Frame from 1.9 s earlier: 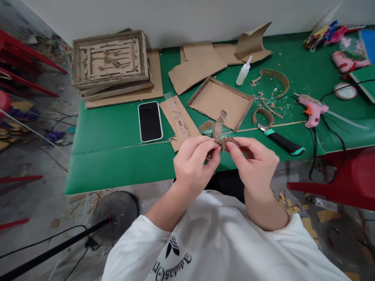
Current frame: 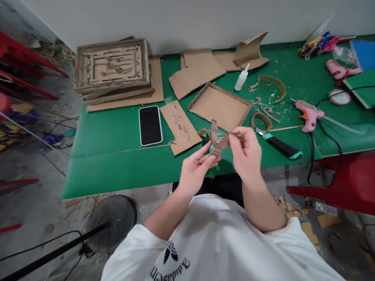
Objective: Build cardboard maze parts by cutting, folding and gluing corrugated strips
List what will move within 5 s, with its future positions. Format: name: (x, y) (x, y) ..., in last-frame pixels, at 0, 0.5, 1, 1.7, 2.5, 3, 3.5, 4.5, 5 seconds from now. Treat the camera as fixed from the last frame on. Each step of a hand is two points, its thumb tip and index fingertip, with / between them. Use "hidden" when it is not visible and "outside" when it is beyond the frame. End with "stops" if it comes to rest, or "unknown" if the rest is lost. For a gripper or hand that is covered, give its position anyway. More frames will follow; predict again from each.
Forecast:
long corrugated cardboard strip: (214, 137) (216, 152) (212, 153) (219, 153) (217, 133) (218, 129) (214, 131) (217, 143) (216, 129)
curly cardboard strip layer: (223, 142) (229, 138) (250, 127) (278, 112) stops
left hand: (217, 157)/(212, 141) (217, 163)/(216, 152) (209, 170)/(208, 165) (205, 174)/(204, 173) (213, 161)/(218, 148) (213, 156)/(218, 141) (217, 158)/(221, 140) (217, 158)/(216, 142) (217, 157)/(222, 142)
right hand: (227, 136)/(228, 136) (240, 126)/(239, 125) unknown

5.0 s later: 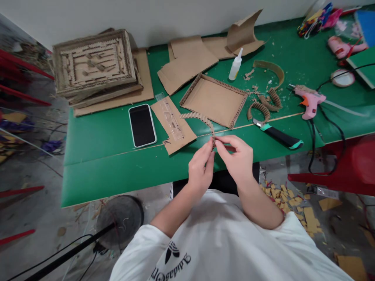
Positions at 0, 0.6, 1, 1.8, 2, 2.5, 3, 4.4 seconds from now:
long corrugated cardboard strip: (209, 125) (210, 127) (210, 125) (208, 128) (208, 129) (217, 135) (216, 152) (218, 137)
left hand: (213, 154)/(216, 138) (216, 151)/(216, 136) (215, 152)/(218, 137) (220, 152)/(220, 137) (218, 150)/(218, 138) (215, 149)/(218, 152) (221, 156)/(224, 160) (213, 146)/(215, 153)
right hand: (217, 142)/(212, 140) (220, 140)/(215, 139) (220, 140)/(214, 140) (221, 140)/(218, 141) (219, 142)/(217, 142) (221, 149)/(215, 146) (224, 152)/(220, 151) (224, 150)/(226, 154)

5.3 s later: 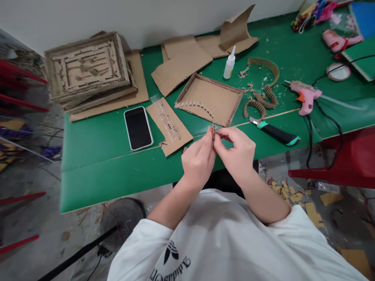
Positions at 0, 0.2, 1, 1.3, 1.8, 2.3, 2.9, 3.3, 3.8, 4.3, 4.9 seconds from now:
long corrugated cardboard strip: (211, 118) (214, 116) (213, 116) (218, 116) (213, 120) (224, 135) (223, 124) (228, 99) (224, 112) (223, 113) (233, 105)
cardboard tray with corrugated walls: (210, 99) (210, 99) (210, 99) (210, 99) (210, 99) (210, 99) (210, 99) (210, 99) (208, 100) (207, 101) (204, 109)
flat rectangular cardboard piece: (169, 127) (169, 127) (169, 127) (169, 127) (169, 127) (169, 127) (155, 119) (148, 116) (140, 116) (144, 112) (144, 112)
clear plastic ruler: (165, 120) (165, 120) (165, 120) (165, 120) (165, 120) (165, 120) (155, 112) (152, 111) (144, 113) (145, 117) (145, 117)
left hand: (213, 142)/(216, 129) (213, 142)/(216, 128) (213, 139)/(215, 128) (213, 141)/(217, 127) (214, 138)/(216, 132) (219, 142)/(215, 146) (197, 141)/(195, 123) (186, 140)/(186, 128) (174, 144)/(174, 131) (219, 149)/(216, 130) (178, 128)/(185, 112)
right hand: (217, 135)/(213, 137) (217, 135)/(215, 138) (216, 133)/(212, 132) (217, 133)/(214, 133) (221, 131)/(220, 132) (263, 123)/(256, 118) (234, 129)/(236, 130) (230, 110)/(237, 109) (221, 123)/(230, 113) (225, 121)/(227, 114) (238, 115)/(236, 109)

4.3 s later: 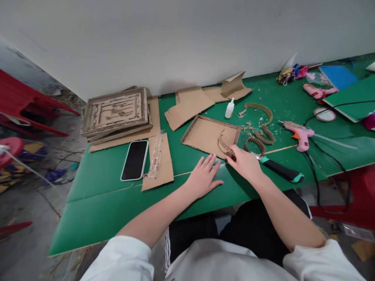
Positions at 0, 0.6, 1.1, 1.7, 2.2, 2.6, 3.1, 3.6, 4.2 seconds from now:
long corrugated cardboard strip: (226, 148) (234, 144) (239, 134) (239, 131) (239, 133) (233, 156) stops
cardboard tray with corrugated walls: (211, 137) (209, 145) (210, 149) (198, 152) (193, 147) (198, 148) (200, 147) (196, 151) (196, 152)
white glue bottle: (230, 109) (230, 109) (230, 109) (230, 109) (230, 109) (230, 109) (234, 104) (256, 116) (261, 126)
left hand: (223, 183)/(220, 163) (186, 165)/(193, 153) (189, 161)/(192, 153) (184, 159)/(181, 158) (181, 159)/(178, 159) (186, 164)/(184, 163) stops
right hand: (228, 156)/(230, 148) (239, 152)/(237, 145) (244, 144)/(242, 140) (242, 132)/(242, 136) (237, 142)/(236, 137) (231, 116)/(238, 105) (228, 106)/(228, 105) (247, 121)/(249, 111) (246, 127)/(252, 121)

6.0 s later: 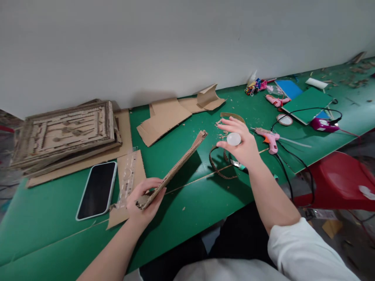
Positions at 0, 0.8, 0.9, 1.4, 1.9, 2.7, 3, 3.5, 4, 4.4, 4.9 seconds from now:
cardboard tray with corrugated walls: (174, 170) (174, 170) (174, 170) (173, 169) (185, 167) (188, 158) (182, 165) (181, 159) stops
white glue bottle: (234, 140) (231, 135) (234, 139) (247, 138) (239, 134) (222, 154) (183, 159) (172, 175) (177, 174) stops
left hand: (164, 186)/(162, 188) (164, 186)/(161, 187) (164, 185)/(161, 188) (164, 184)/(159, 184) (175, 182)/(173, 182) (177, 182)/(171, 176) (177, 184)/(173, 180) (176, 189)/(173, 181) stops
right hand: (217, 143)/(217, 128) (221, 144)/(220, 127) (221, 147)/(222, 128) (232, 140)/(229, 129) (222, 138)/(228, 134) (224, 144)/(200, 152) (170, 153)/(169, 161) (159, 176)/(158, 175) (166, 175)/(162, 176) (167, 175)/(165, 173) (170, 176)/(164, 175)

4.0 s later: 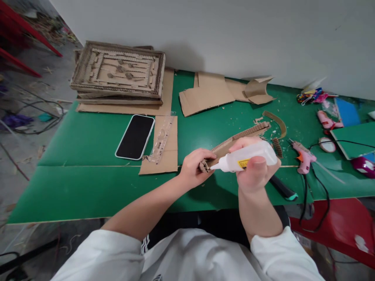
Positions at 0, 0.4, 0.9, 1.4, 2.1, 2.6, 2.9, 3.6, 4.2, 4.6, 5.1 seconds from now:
white glue bottle: (246, 158) (249, 159) (253, 160) (254, 157) (265, 153) (266, 151) (274, 144) (277, 145) (280, 149) (281, 152) (289, 145)
right hand: (257, 158)/(230, 154) (257, 159)/(235, 153) (267, 162)/(236, 155) (264, 157)/(237, 150) (272, 155)/(249, 147) (272, 148)/(250, 145) (282, 141)/(260, 141) (281, 140)/(263, 141) (285, 148)/(267, 142) (284, 153)/(266, 143) (295, 144)/(276, 140)

